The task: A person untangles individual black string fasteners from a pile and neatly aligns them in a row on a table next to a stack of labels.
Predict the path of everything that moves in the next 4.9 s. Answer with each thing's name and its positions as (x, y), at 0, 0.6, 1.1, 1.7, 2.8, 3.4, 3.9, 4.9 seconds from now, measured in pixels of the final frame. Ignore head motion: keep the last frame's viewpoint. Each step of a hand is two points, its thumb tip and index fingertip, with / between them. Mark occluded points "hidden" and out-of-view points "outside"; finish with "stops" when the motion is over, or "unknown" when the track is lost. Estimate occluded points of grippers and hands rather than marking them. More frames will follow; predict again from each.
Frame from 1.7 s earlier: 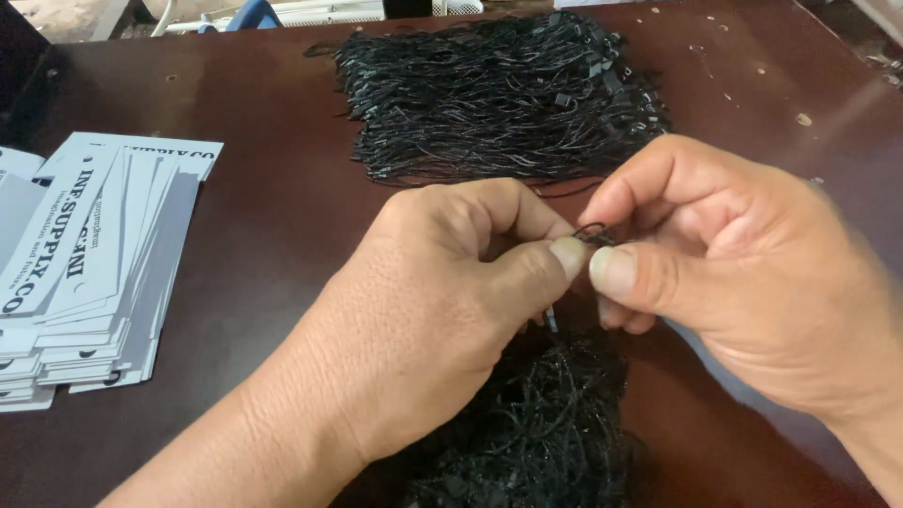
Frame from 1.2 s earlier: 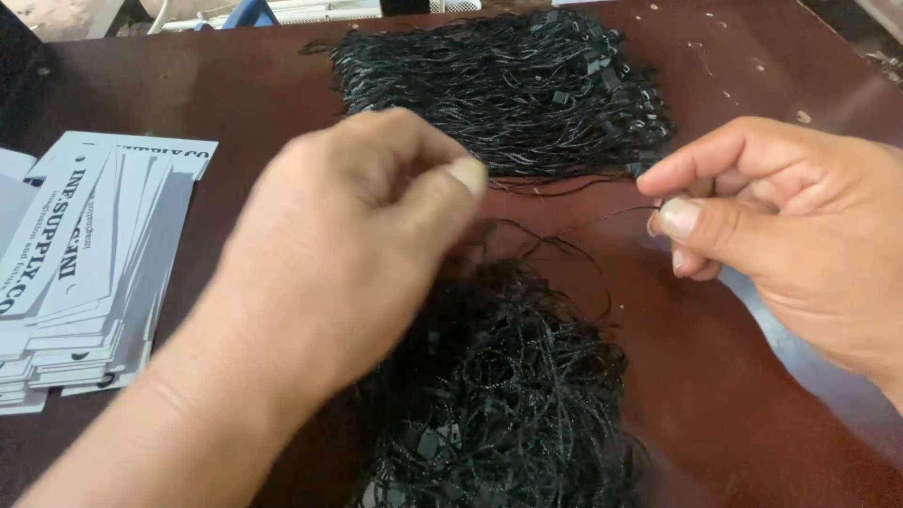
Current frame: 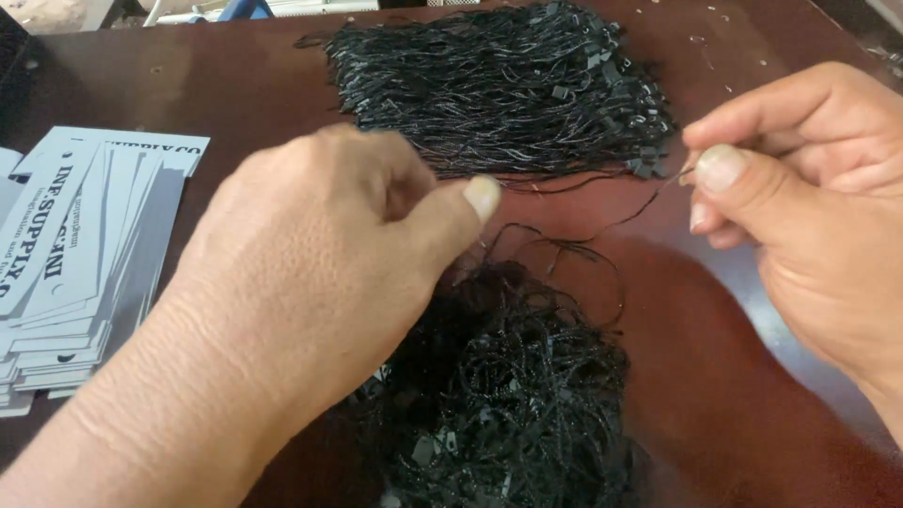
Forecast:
black string fastener: (642, 209) (613, 168) (535, 191) (533, 189) hidden hidden hidden hidden
tangled pile of black string fasteners: (494, 392) (494, 392) (494, 392) (494, 392) (494, 392) (492, 398) (488, 384) (488, 371)
left hand: (482, 184)/(435, 253) (615, 193)/(565, 108) (375, 189)/(389, 223) (371, 181)/(371, 158) (479, 277)/(457, 271) (455, 358)/(419, 331) (425, 276)/(415, 247) (472, 277)/(467, 276)
right hand: (693, 154)/(707, 131) (612, 153)/(632, 128) (691, 186)/(675, 185) (699, 173)/(685, 168) (632, 223)/(615, 212) (626, 221)/(614, 235) (626, 221)/(618, 227) (553, 285)/(543, 267)

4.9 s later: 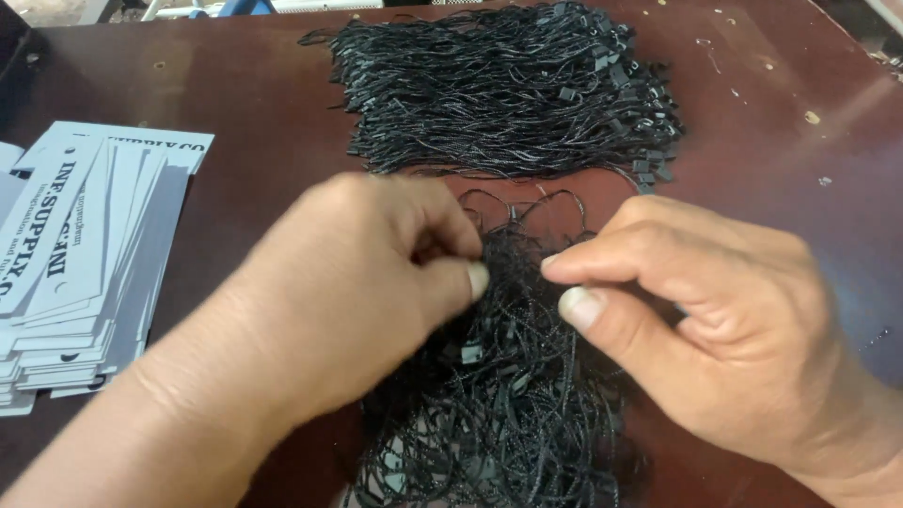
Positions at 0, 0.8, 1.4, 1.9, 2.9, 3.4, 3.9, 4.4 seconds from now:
black string fastener: hidden hidden (592, 254) (586, 255) (584, 255) (581, 268) (594, 265) (608, 263)
tangled pile of black string fasteners: (494, 374) (506, 372) (536, 412) (538, 419) (538, 415) (540, 406) (544, 400) (548, 392)
left hand: (478, 279)/(473, 278) (452, 185)/(471, 190) (577, 260)/(571, 273) (572, 251)/(551, 295) (562, 247)/(551, 292) (546, 253)/(539, 300) (550, 248)/(540, 294) (543, 244)/(532, 287)
right hand: (562, 289)/(551, 270) (592, 248)/(577, 254) (584, 267)/(597, 243) (589, 256)/(585, 268) (567, 278)/(576, 236) (609, 278)/(587, 251) (635, 254)/(628, 254) (638, 282)/(618, 245)

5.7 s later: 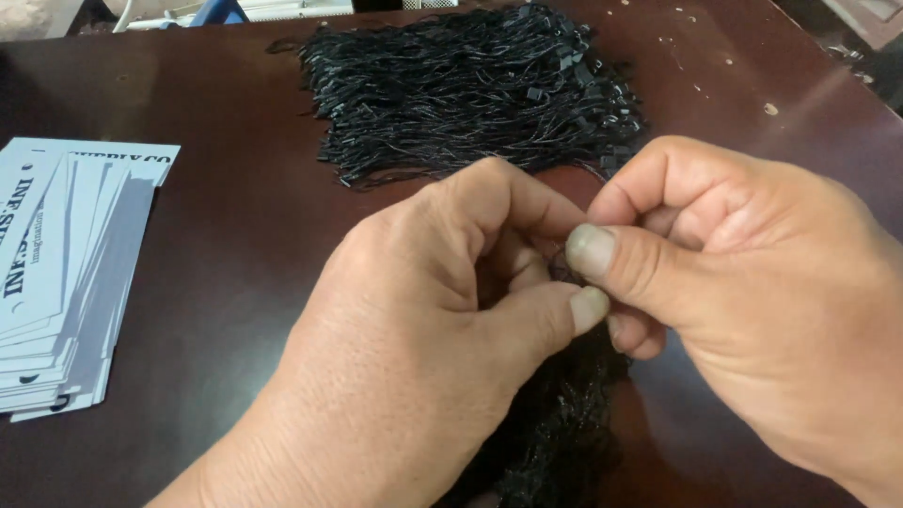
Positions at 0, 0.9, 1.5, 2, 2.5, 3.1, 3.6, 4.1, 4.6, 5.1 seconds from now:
black string fastener: (567, 268) (607, 229) (557, 186) (560, 183) (602, 223) (553, 167) (633, 191) (632, 160) (511, 177) (506, 183)
tangled pile of black string fasteners: (550, 416) (532, 400) (513, 404) (471, 401) (474, 371) stops
left hand: (585, 288)/(584, 270) (544, 259)/(522, 227) (547, 229)/(544, 273) (440, 185)/(419, 248) (579, 254)/(522, 92) (370, 175)/(379, 223) (456, 239)/(440, 217) (564, 206)/(518, 221) (368, 155)/(386, 208) (364, 155)/(373, 190)
right hand: (570, 239)/(589, 254) (653, 228)/(629, 207) (654, 148)/(648, 127) (699, 179)/(679, 167) (645, 218)/(639, 194) (725, 140)/(722, 124) (682, 155)/(682, 137) (687, 138)/(690, 107) (636, 196)/(613, 200) (643, 173)/(624, 165)

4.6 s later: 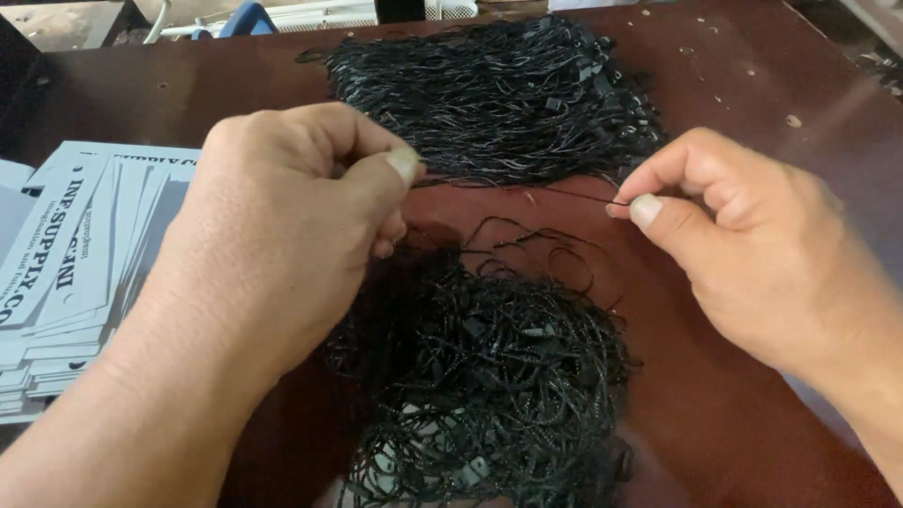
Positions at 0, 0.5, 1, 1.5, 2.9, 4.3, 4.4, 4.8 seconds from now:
black string fastener: (529, 186) (524, 192) (608, 203) (514, 187) hidden hidden hidden hidden
black string fastener: hidden hidden hidden hidden hidden (615, 193) (603, 201) (514, 193)
left hand: (394, 165)/(410, 215) (388, 163)/(395, 196) (506, 252)/(484, 281) (366, 174)/(370, 185) (401, 250)/(378, 270) (486, 228)/(479, 271) (458, 235)/(442, 283) (348, 198)/(351, 228)
right hand: (654, 207)/(630, 210) (661, 185)/(642, 176) (702, 165)/(686, 160) (659, 163)/(649, 170) (596, 277)/(599, 281) (743, 153)/(762, 144) (755, 158)/(777, 151) (675, 187)/(679, 187)

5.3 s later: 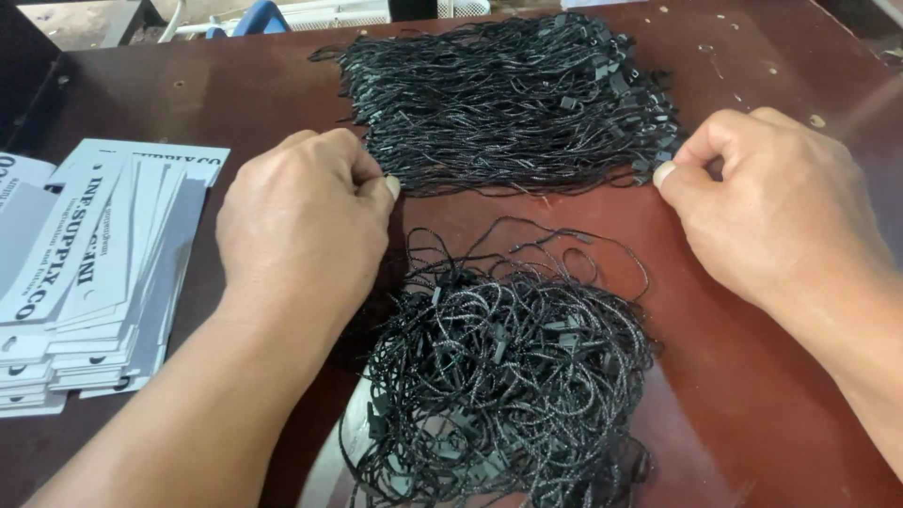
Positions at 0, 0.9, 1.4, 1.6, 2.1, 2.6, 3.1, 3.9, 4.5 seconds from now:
black string fastener: hidden hidden hidden hidden hidden (619, 284) (626, 270) (665, 221) (654, 156)
tangled pile of black string fasteners: (501, 378) (518, 389) (510, 381) (506, 378) (507, 379) (515, 379) (519, 380) (500, 375) (500, 375)
left hand: (385, 183)/(371, 204) (453, 269)/(472, 291) (499, 272)/(454, 278) (491, 267)/(448, 276) (487, 265)/(463, 259) (485, 268)/(468, 258) (481, 269)/(465, 255) (715, 253)/(640, 128) (480, 217)/(482, 279)
right hand: (674, 168)/(682, 191) (643, 302)/(585, 298) (606, 306)/(610, 317) (605, 301)/(585, 273) (603, 319)/(614, 312) (645, 273)/(620, 281) (656, 266)/(633, 265) (679, 207)/(654, 200) (836, 96)/(833, 66)

